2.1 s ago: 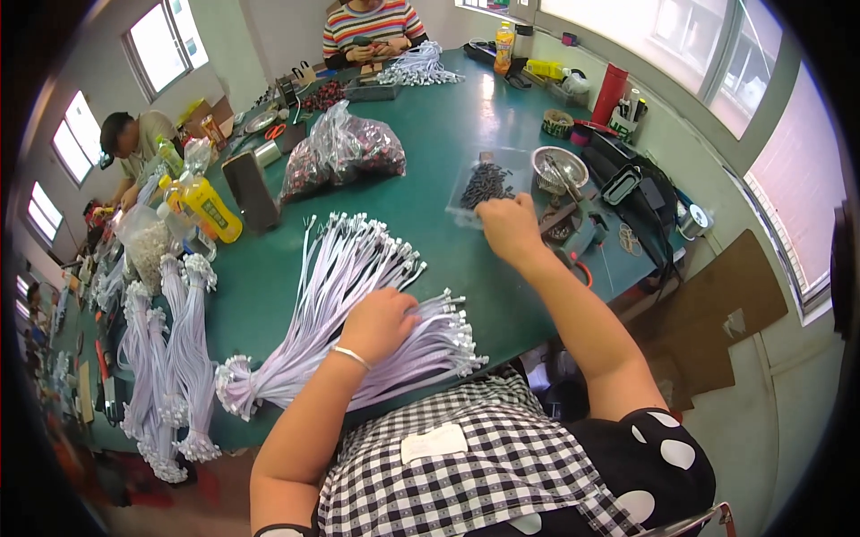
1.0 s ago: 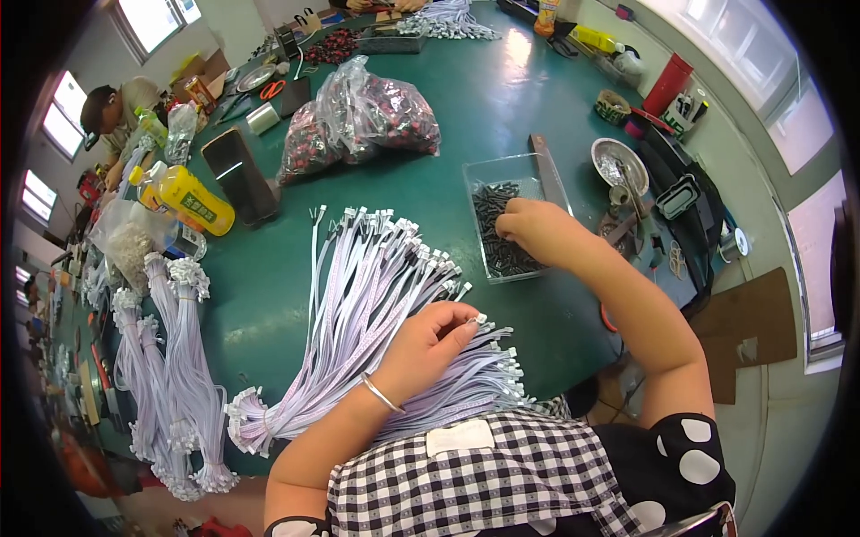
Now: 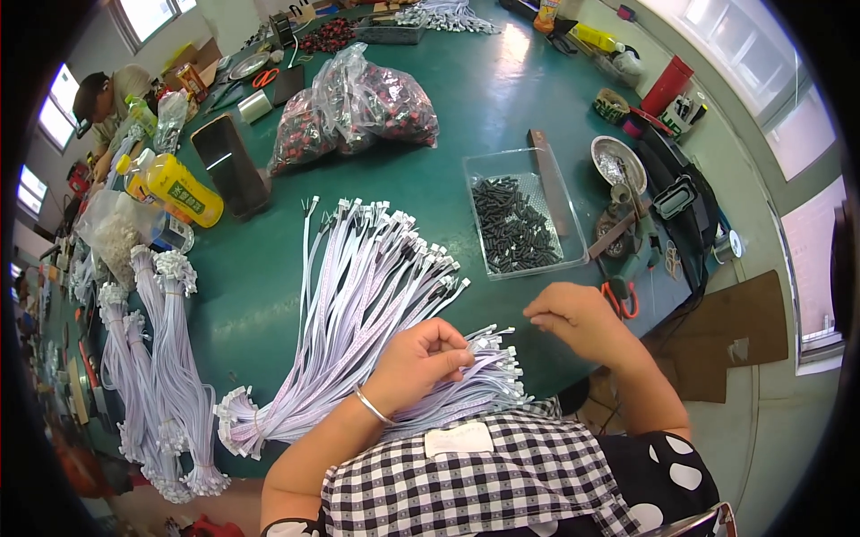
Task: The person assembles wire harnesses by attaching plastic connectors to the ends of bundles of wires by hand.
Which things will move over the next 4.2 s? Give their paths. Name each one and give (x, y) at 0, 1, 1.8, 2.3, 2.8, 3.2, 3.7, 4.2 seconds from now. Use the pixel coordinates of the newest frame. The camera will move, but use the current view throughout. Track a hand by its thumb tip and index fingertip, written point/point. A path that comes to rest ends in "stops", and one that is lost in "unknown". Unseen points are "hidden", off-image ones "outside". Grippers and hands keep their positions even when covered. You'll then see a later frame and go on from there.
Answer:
white ribbon cable with connector: (457, 350) (457, 347) (455, 350) (457, 349) (401, 288) hidden hidden hidden
small black sleeve: (527, 318) (472, 336) (474, 340) hidden hidden hidden hidden hidden
small black sleeve: hidden hidden hidden hidden hidden hidden (517, 278) (510, 324)
left hand: (466, 356)/(463, 348) (464, 351)/(463, 343) (458, 365)/(453, 350) (452, 358)/(452, 350) (406, 288)/(401, 283) (429, 334)/(424, 318) (470, 347)/(479, 333) (472, 341)/(468, 332)
right hand: (536, 324)/(533, 317) (480, 335)/(480, 328) (486, 341)/(487, 336) (484, 354)/(483, 346) (511, 238)/(509, 221) (508, 241)/(511, 232) (533, 279)/(527, 270) (516, 326)/(511, 317)

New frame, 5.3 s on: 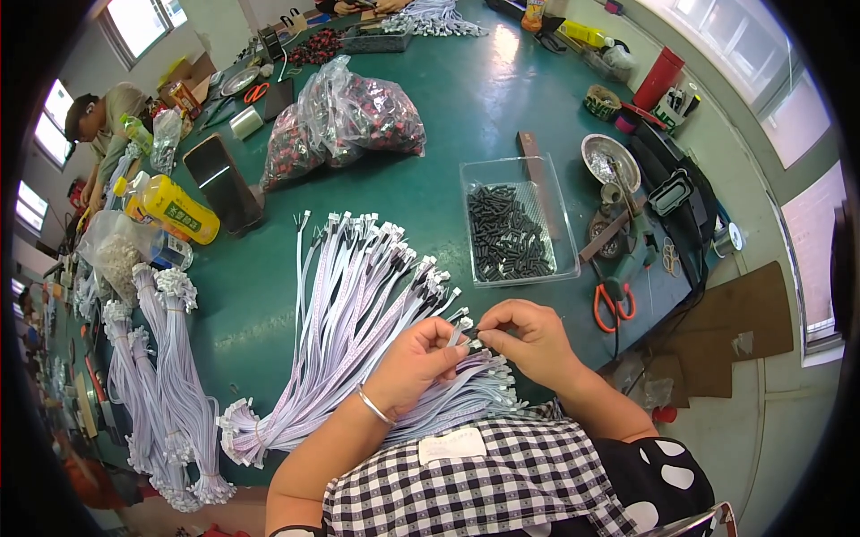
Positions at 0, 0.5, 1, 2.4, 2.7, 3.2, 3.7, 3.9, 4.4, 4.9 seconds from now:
white ribbon cable with connector: (458, 340) (457, 339) (459, 339) (457, 315) (452, 307) (452, 329) (456, 328) (454, 327) (451, 325) (434, 314)
left hand: (465, 352)/(460, 341) (465, 352)/(460, 341) (467, 354)/(463, 345) (452, 323)/(458, 308) (452, 316)/(456, 305) (450, 326)/(448, 327) (452, 326)/(451, 323) (449, 323)/(448, 322) (446, 324)/(443, 324) (432, 322)/(433, 312)
right hand: (483, 337)/(484, 329) (484, 340)/(483, 329) (488, 347)/(483, 337) (467, 332)/(468, 311) (502, 312)/(502, 288) (512, 253)/(510, 247) (501, 252)/(499, 239) (501, 252)/(499, 237) (496, 256)/(491, 251) (507, 240)/(495, 239)

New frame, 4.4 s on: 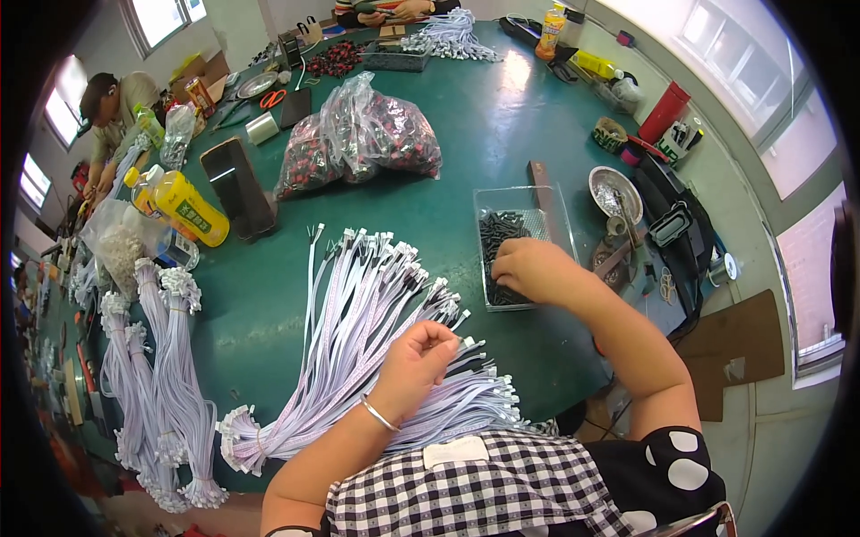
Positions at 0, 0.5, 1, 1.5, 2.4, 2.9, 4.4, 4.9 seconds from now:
white ribbon cable with connector: (460, 345) (444, 334) (458, 346) (458, 346) (459, 346) (461, 350) stops
small black sleeve: hidden (502, 264) (467, 333) (465, 335) (465, 337) (471, 337) hidden hidden
right hand: (503, 281)/(499, 275) (516, 265)/(505, 264) (477, 333)/(472, 324) (475, 334)/(474, 326) (477, 338)/(471, 333) (483, 335)/(477, 327) (523, 292)/(519, 279) (521, 261)/(515, 256)

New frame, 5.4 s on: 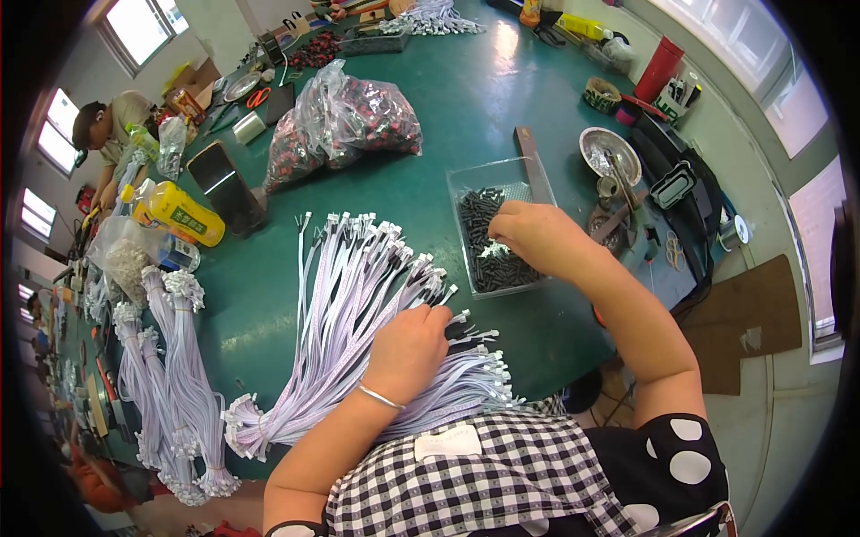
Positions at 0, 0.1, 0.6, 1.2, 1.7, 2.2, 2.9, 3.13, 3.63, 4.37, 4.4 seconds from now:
small black sleeve: hidden hidden hidden (473, 286) (438, 329) (456, 323) stops
left hand: (437, 332)/(442, 324) (438, 329)/(444, 313) (428, 330)/(431, 301) (434, 323)/(435, 319) (436, 329)/(435, 321) (445, 333)/(443, 327) stops
right hand: (510, 239)/(503, 236) (507, 238)/(505, 236) (498, 252)/(497, 234) (486, 281)/(477, 275) (447, 321)/(438, 314) (468, 326)/(467, 319) (463, 317)/(461, 311) (461, 321)/(459, 313) stops

